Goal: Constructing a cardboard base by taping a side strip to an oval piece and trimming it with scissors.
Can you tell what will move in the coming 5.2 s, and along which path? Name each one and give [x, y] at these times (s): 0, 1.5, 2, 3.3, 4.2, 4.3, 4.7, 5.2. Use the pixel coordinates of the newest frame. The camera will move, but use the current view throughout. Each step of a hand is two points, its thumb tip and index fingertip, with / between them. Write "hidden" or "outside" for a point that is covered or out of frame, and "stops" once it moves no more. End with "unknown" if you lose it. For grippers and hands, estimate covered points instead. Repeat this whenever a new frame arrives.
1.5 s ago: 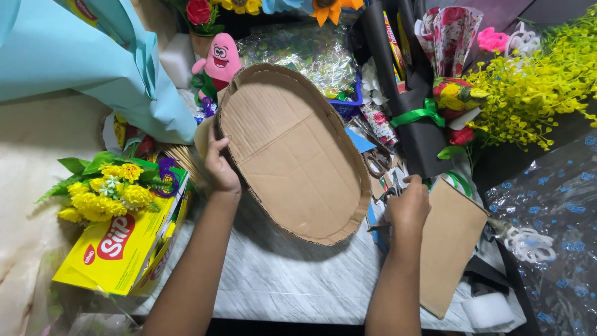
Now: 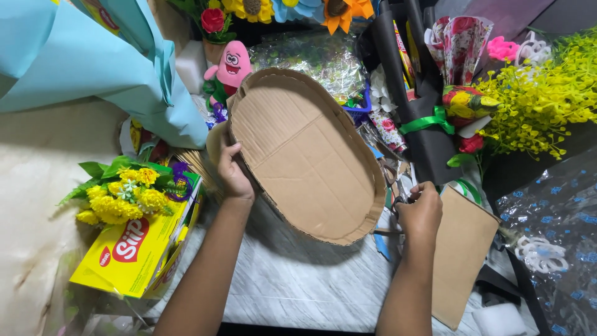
oval cardboard tray: [307, 157] [343, 156] [346, 156] [322, 156] [310, 137] [313, 133] [326, 136] [307, 117]
black-handled scissors: [410, 189] [306, 142] [310, 142] [413, 177] [405, 178] [407, 176] [430, 177] [392, 172]
left hand: [232, 138]/[224, 117] [271, 149]/[286, 147] [272, 147]/[291, 142] [258, 155]/[265, 145] [236, 140]/[251, 132] [235, 137]/[251, 129] [263, 142]/[257, 130] [244, 137]/[242, 130]
right hand: [401, 209]/[413, 196] [294, 151]/[310, 129] [301, 149]/[315, 124] [391, 176]/[433, 165] [387, 180]/[410, 169] [391, 179]/[413, 170] [414, 174]/[435, 174] [384, 181]/[396, 170]

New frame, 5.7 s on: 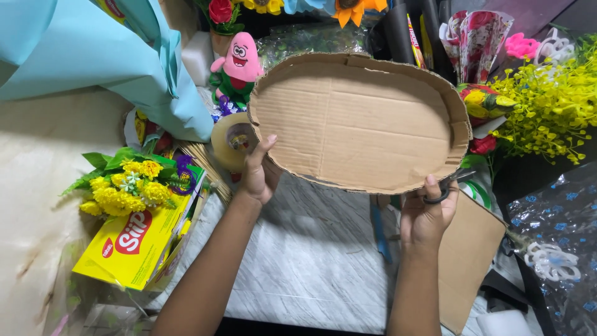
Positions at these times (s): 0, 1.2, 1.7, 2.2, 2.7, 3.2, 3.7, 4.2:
oval cardboard tray: [359, 123] [379, 123] [385, 120] [352, 109] [340, 122] [333, 131] [326, 122] [315, 118]
black-handled scissors: [447, 182] [420, 182] [410, 195] [400, 178] [398, 182] [397, 187] [395, 184] [390, 181]
left hand: [273, 138]/[270, 125] [306, 161]/[305, 133] [287, 150]/[303, 133] [290, 153]/[299, 137] [275, 136]/[292, 122] [273, 138]/[294, 121] [286, 143]/[301, 138] [291, 151]/[276, 135]
right hand: [430, 177]/[446, 173] [406, 179]/[424, 168] [389, 176]/[419, 155] [388, 184]/[398, 158] [385, 179]/[387, 164] [385, 175]/[380, 169] [375, 179]/[380, 158] [373, 177]/[380, 157]

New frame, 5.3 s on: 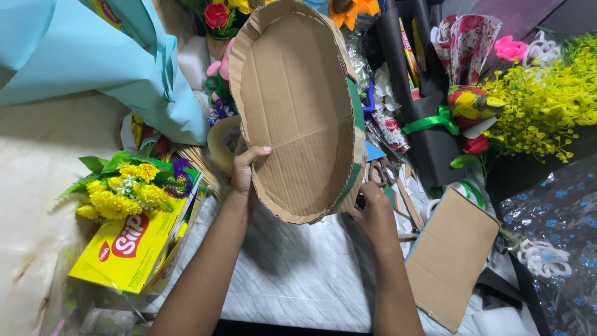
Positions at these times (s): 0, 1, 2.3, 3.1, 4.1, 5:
oval cardboard tray: [296, 114] [293, 111] [319, 122] [325, 121] [322, 122] [317, 122]
black-handled scissors: [360, 200] [364, 193] [398, 176] [406, 176] [401, 177] [407, 178]
left hand: [271, 146]/[261, 123] [265, 156]/[261, 139] [299, 158]/[266, 133] [298, 158]/[266, 125] [297, 157]/[263, 126] [294, 156]/[261, 128]
right hand: [347, 205]/[355, 198] [356, 191]/[365, 188] [380, 186]/[403, 171] [378, 179]/[408, 169] [372, 182]/[399, 168] [379, 182]/[398, 167]

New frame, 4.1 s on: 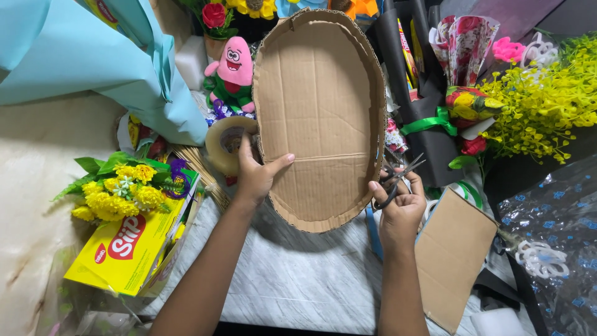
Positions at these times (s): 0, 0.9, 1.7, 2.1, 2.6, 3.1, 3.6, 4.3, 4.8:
oval cardboard tray: [320, 121] [315, 121] [306, 120] [305, 121] [306, 126] [302, 135] [291, 134] stops
black-handled scissors: [399, 176] [405, 178] [401, 177] [399, 176] [387, 179] [374, 181] stops
left hand: [295, 157]/[261, 126] [292, 156]/[259, 127] [291, 152]/[243, 136] [292, 152]/[246, 134] [287, 145]/[249, 123] [278, 152]/[269, 115] [331, 206]/[339, 160] [327, 206]/[340, 155] [327, 207]/[341, 154]
right hand: [370, 182]/[397, 167] [377, 181]/[396, 167] [368, 186]/[395, 165] [370, 180]/[393, 165] [359, 183]/[379, 170] [350, 180]/[368, 173] [348, 181]/[365, 173] [344, 185]/[363, 174] [349, 183]/[366, 175]

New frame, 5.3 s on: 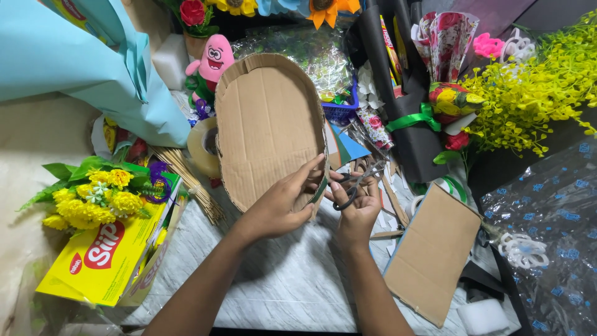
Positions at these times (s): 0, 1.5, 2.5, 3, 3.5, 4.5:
black-handled scissors: [357, 181] [360, 176] [334, 179] [332, 178] [333, 177] [338, 179]
left hand: [314, 206]/[328, 153] [315, 200]/[321, 161] [303, 201]/[307, 186] [306, 194]/[307, 193] [305, 191]/[305, 188] [307, 185]/[309, 184]
right hand: [334, 182]/[352, 174] [336, 177]/[356, 171] [311, 182]/[328, 170] [313, 181]/[329, 169] [315, 181]/[327, 169] [323, 177]/[332, 173]

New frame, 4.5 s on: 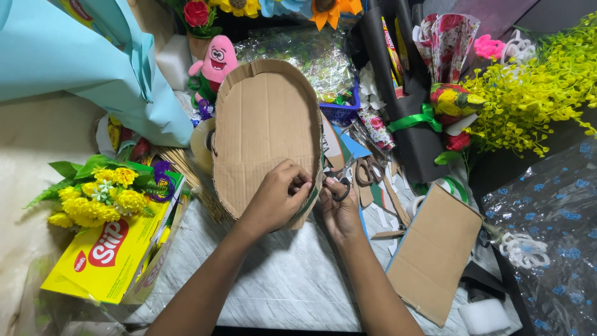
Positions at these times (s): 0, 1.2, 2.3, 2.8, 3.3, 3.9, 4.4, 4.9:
oval cardboard tray: [267, 140] [272, 136] [273, 137] [273, 140] [278, 140] [323, 115] [314, 109] [310, 110]
black-handled scissors: [340, 179] [344, 177] [348, 178] [340, 179] [351, 180] [391, 177] [386, 170] [380, 171]
left hand: [309, 184]/[311, 183] [326, 198]/[326, 173] [323, 197]/[325, 179] [325, 201]/[320, 195] [240, 145]/[223, 122] [288, 154]/[269, 122] [279, 156]/[265, 131] [263, 147]/[252, 139]
right hand: [325, 177]/[334, 173] [327, 177]/[331, 170] [334, 176]/[340, 167] [323, 181]/[341, 169] [334, 176]/[348, 167] [375, 171]/[380, 162] [364, 171]/[381, 163] [358, 176]/[377, 163]

